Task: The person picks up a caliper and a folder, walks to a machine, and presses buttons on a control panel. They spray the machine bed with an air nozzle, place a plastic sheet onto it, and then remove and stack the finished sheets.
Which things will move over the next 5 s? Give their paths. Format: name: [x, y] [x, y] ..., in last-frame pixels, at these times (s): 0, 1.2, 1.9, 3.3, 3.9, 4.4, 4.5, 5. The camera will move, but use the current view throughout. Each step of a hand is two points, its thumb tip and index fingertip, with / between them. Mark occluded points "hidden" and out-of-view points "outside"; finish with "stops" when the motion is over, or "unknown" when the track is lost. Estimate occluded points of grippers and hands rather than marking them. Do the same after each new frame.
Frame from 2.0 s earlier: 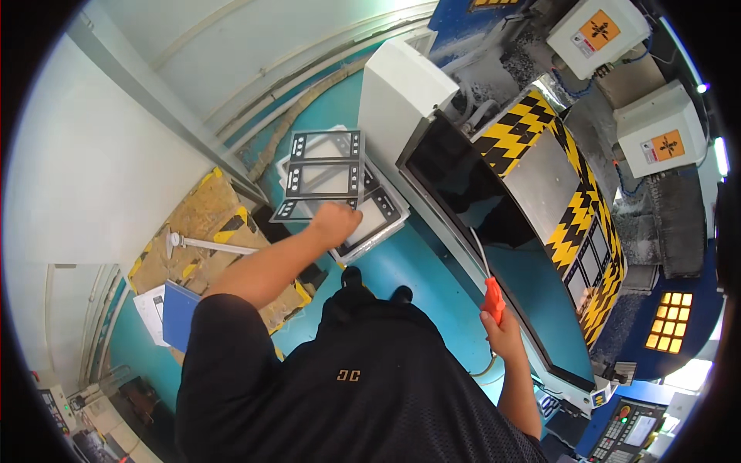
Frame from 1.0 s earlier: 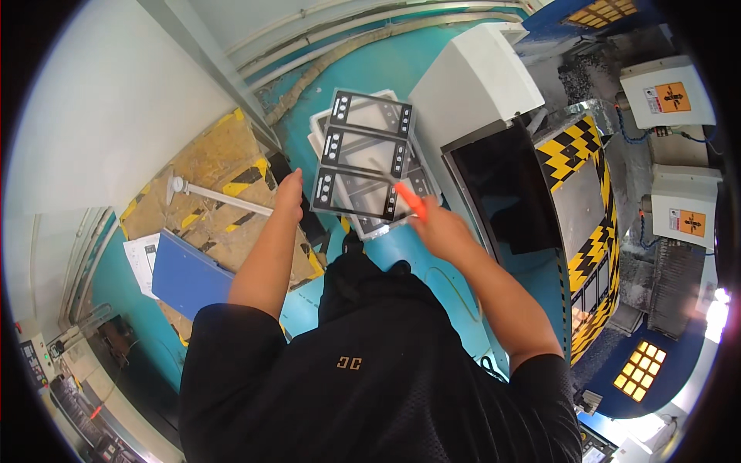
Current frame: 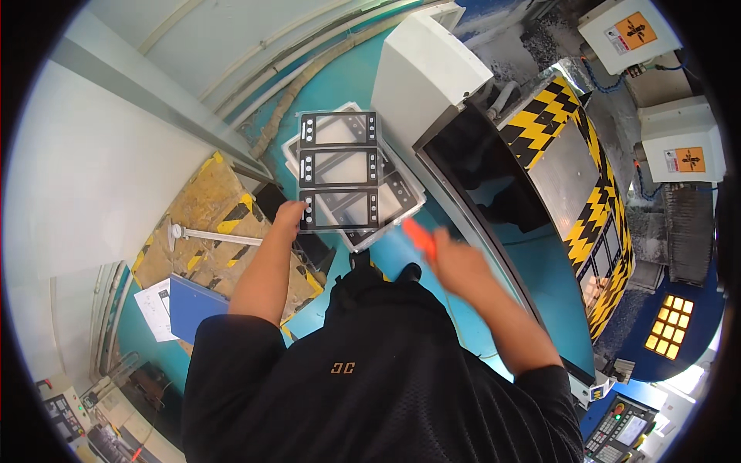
clear plastic sheet with three black-framed panels: [338, 168] [267, 87] [352, 197] [345, 184] stops
orange air blow gun: [418, 236] [438, 274] [467, 268] [399, 280] [456, 272] [377, 249] [365, 233] [421, 225]
left hand: [305, 205]/[305, 205] [229, 74]/[221, 73] [388, 223]/[386, 221] [290, 223]/[305, 227] [293, 211]/[305, 215] [281, 177]/[294, 181] stops
right hand: [428, 259]/[443, 245] [438, 294]/[451, 282] [467, 289]/[479, 274] [411, 297]/[423, 282] [463, 293]/[473, 276] [385, 268]/[396, 255] [373, 252]/[386, 242] [421, 244]/[436, 234]

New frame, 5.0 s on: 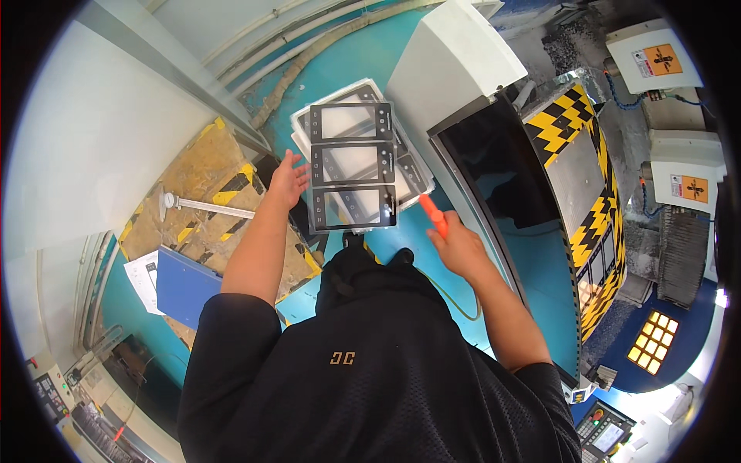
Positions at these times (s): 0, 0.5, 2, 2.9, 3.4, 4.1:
clear plastic sheet with three black-framed panels: [352, 163] [349, 165] [330, 236] [389, 444] [313, 456] [299, 461]
orange air blow gun: [433, 213] [357, 153] [508, 342] [572, 345] stops
left hand: [289, 150]/[301, 155] [297, 172]/[311, 179] [278, 274]/[270, 254] outside outside outside
right hand: [431, 233]/[446, 224] [358, 175]/[374, 165] [502, 358]/[501, 344] [439, 402]/[431, 395] [336, 416]/[329, 410] [327, 437]/[321, 428]

